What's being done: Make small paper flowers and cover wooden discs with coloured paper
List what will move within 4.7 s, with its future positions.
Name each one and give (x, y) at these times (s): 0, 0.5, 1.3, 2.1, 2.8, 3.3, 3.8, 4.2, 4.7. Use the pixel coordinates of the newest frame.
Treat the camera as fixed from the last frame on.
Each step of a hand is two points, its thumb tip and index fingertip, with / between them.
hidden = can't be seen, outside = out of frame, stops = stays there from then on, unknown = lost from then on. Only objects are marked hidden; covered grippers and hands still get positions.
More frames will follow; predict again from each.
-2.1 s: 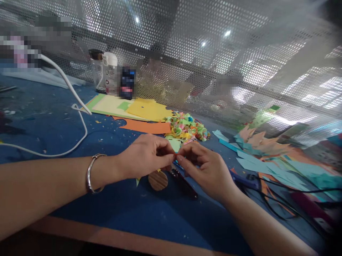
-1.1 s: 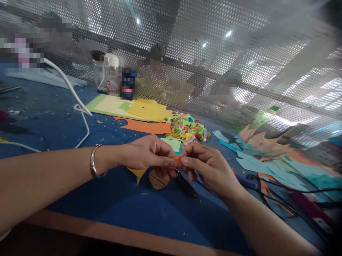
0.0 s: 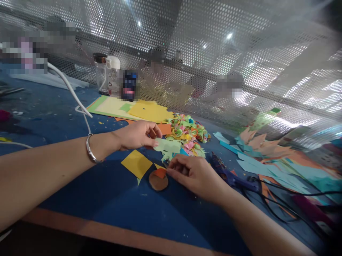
small light green paper petal: (160, 144) (172, 152) (174, 155) (173, 156) (172, 158) (175, 150) (175, 153) (176, 153) (178, 150)
left hand: (160, 146)/(160, 140) (176, 152)/(171, 150) (176, 158)/(172, 155) (170, 160)/(168, 162) (169, 161)/(168, 164) (180, 154)/(171, 150) (176, 152)/(169, 150) (177, 150)/(168, 151) (181, 152)/(180, 152)
right hand: (167, 170)/(170, 174) (177, 159)/(175, 161) (176, 156)/(179, 159) (177, 162)/(176, 167) (176, 163)/(177, 168) (180, 157)/(178, 156) (179, 160)/(175, 160) (181, 160)/(176, 160) (182, 155)/(181, 158)

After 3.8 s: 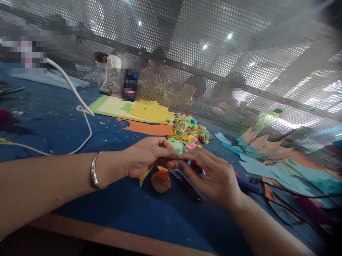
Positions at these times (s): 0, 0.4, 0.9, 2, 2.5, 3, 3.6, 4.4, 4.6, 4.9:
small orange paper petal: (163, 174) (163, 174) (163, 174) (163, 174) (163, 174) (163, 174) (164, 174) (178, 157) (177, 159) (175, 159)
small light green paper petal: (178, 155) (179, 155) (181, 152) (179, 156) (177, 157) (180, 160) (175, 162) (182, 155) (181, 155) (178, 155)
left hand: (179, 154)/(172, 152) (180, 152)/(171, 152) (185, 154)/(184, 154) (178, 161)/(178, 160) (184, 166)/(179, 168) (178, 166)/(173, 171) (160, 177)/(164, 174) (183, 157)/(177, 150) (185, 161)/(176, 148) (183, 159)/(175, 146)
right hand: (183, 162)/(178, 162) (184, 162)/(180, 162) (186, 157)/(185, 160) (182, 159)/(180, 160) (182, 157)/(182, 161) (183, 160)/(184, 166) (178, 163)/(180, 168) (185, 159)/(184, 161) stops

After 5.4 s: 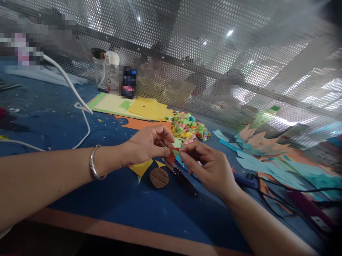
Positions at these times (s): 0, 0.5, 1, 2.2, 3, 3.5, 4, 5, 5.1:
small orange paper petal: (172, 156) (173, 158) (176, 160) (175, 152) (174, 149) (174, 150) (170, 149) (173, 146) (171, 144)
left hand: (175, 156)/(172, 143) (176, 158)/(173, 146) (180, 156)/(176, 146) (176, 159)/(173, 141) (174, 154)/(170, 143) (172, 152)/(167, 139) (172, 150)/(165, 138) (168, 151)/(176, 149) (167, 148)/(172, 144)
right hand: (181, 153)/(180, 156) (182, 155)/(182, 159) (183, 156)/(184, 160) (180, 155)/(181, 160) (178, 153)/(180, 158) (179, 153)/(179, 156) (178, 155)/(173, 153) (181, 150)/(182, 158) (183, 152)/(183, 158)

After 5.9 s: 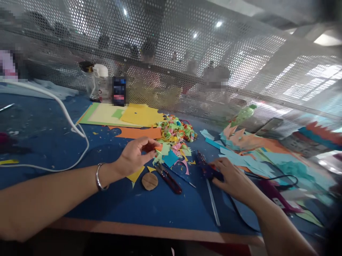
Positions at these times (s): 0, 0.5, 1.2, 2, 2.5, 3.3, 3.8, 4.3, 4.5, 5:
small orange paper petal: (159, 148) (160, 149) (162, 155) (163, 157) (163, 157) (163, 158) (164, 157) (161, 154) (161, 153) (160, 159)
small light green paper petal: (158, 153) (160, 154) (161, 160) stops
blue hot glue gun: (207, 169) (214, 177) (192, 180) (192, 183) (193, 184) (193, 185) (198, 181) (206, 164) (203, 167) (206, 177)
left hand: (158, 152)/(159, 147) (156, 153)/(161, 149) (159, 157)/(165, 155) (160, 159)/(166, 157) (160, 159)/(165, 157) (159, 161)/(164, 157) (164, 160)/(161, 148) (161, 157)/(162, 155) (162, 157)/(161, 154) (163, 162)/(160, 157)
right hand: (215, 175)/(209, 166) (205, 179)/(204, 179) (186, 184)/(185, 184) (187, 187)/(186, 186) (188, 189)/(189, 188) (190, 189)/(190, 188) (195, 185)/(193, 186) (211, 168)/(208, 164) (211, 172)/(208, 163) (165, 161)/(166, 161)

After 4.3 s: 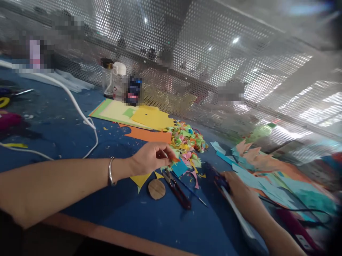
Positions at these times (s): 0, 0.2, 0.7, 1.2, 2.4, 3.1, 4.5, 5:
small light green paper petal: (173, 167) (173, 167) (171, 166) (177, 166) hidden hidden (180, 161) (181, 162)
blue hot glue gun: (218, 178) (216, 181) (231, 195) stops
left hand: (174, 163)/(174, 160) (175, 163)/(173, 159) (174, 168)/(172, 163) (178, 170)/(177, 158) (178, 159)/(171, 155) (179, 161)/(171, 149) (180, 168)/(175, 148) (178, 166)/(175, 149)
right hand: (223, 184)/(219, 178) (224, 188)/(221, 178) (178, 168)/(177, 168) (182, 166)/(181, 170) (179, 168)/(176, 169) (178, 169)/(177, 167) (187, 165)/(185, 168) (187, 166)/(185, 168)

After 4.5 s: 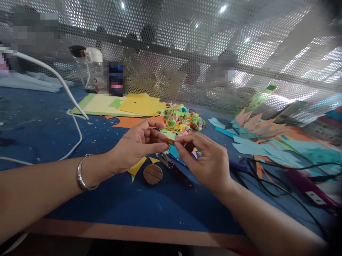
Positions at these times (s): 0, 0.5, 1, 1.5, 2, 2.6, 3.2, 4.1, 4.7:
small orange paper petal: (170, 142) (167, 143) (166, 143) (162, 141) (161, 137) (162, 140) (162, 144) stops
blue hot glue gun: (235, 166) (235, 166) (235, 166) (235, 166) (217, 157) (216, 140) (197, 153) (194, 156) (194, 155)
left hand: (170, 147)/(164, 128) (168, 146)/(164, 129) (163, 143)/(166, 129) (163, 142)/(158, 128) (158, 138)/(154, 124) (160, 141)/(155, 128) (159, 146)/(157, 140) (161, 146)/(159, 143) (160, 147)/(159, 144)
right hand: (178, 143)/(177, 147) (179, 144)/(177, 147) (174, 146)/(173, 147) (181, 146)/(181, 147) (230, 162)/(221, 154) (217, 147)/(217, 143) (193, 159)/(196, 158) stops

